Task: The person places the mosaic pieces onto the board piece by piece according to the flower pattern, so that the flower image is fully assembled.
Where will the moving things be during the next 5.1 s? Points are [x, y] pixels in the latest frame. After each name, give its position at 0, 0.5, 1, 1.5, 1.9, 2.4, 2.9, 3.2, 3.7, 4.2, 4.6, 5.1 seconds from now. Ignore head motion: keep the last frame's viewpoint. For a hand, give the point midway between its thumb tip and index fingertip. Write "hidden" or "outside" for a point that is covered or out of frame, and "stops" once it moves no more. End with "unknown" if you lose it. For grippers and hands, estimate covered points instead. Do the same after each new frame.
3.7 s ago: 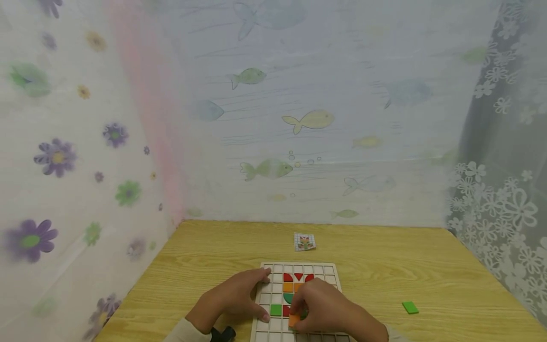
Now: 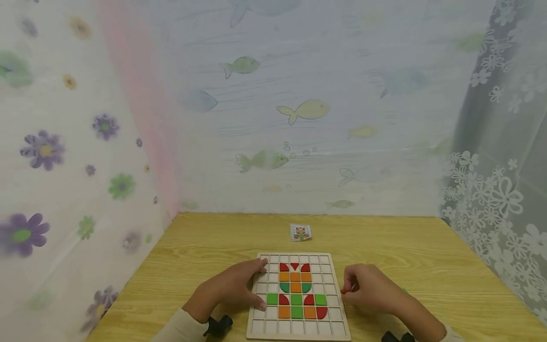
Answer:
red quarter-circle mosaic tile: [344, 291] [327, 293] [309, 295] [295, 316] [289, 312] [281, 314] [274, 312] stops
right hand: [343, 295] [327, 297] [304, 299] [293, 317] [287, 316] [281, 319] [273, 318] [269, 317] [269, 314] [268, 317] [269, 317] [272, 309]

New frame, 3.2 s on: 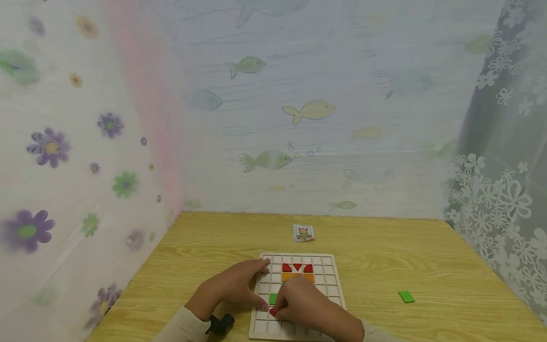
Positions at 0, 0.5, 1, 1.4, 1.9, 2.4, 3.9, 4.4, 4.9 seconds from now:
green square mosaic tile: [407, 297] [407, 297] [407, 297] [407, 297] [407, 297] [407, 297] [406, 296] [401, 295] [376, 295]
right hand: [272, 317] [272, 315] [271, 318] [272, 317] [275, 309] [308, 289] [401, 289] [399, 294] [373, 295]

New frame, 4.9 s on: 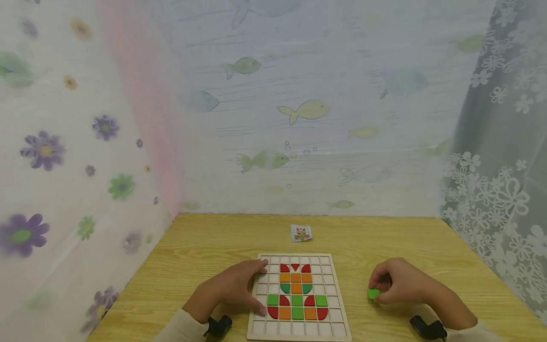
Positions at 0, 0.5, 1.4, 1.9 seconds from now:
green square mosaic tile: [373, 294] [344, 302] [309, 323] [303, 327]
right hand: [370, 294] [341, 302] [305, 324] [298, 327]

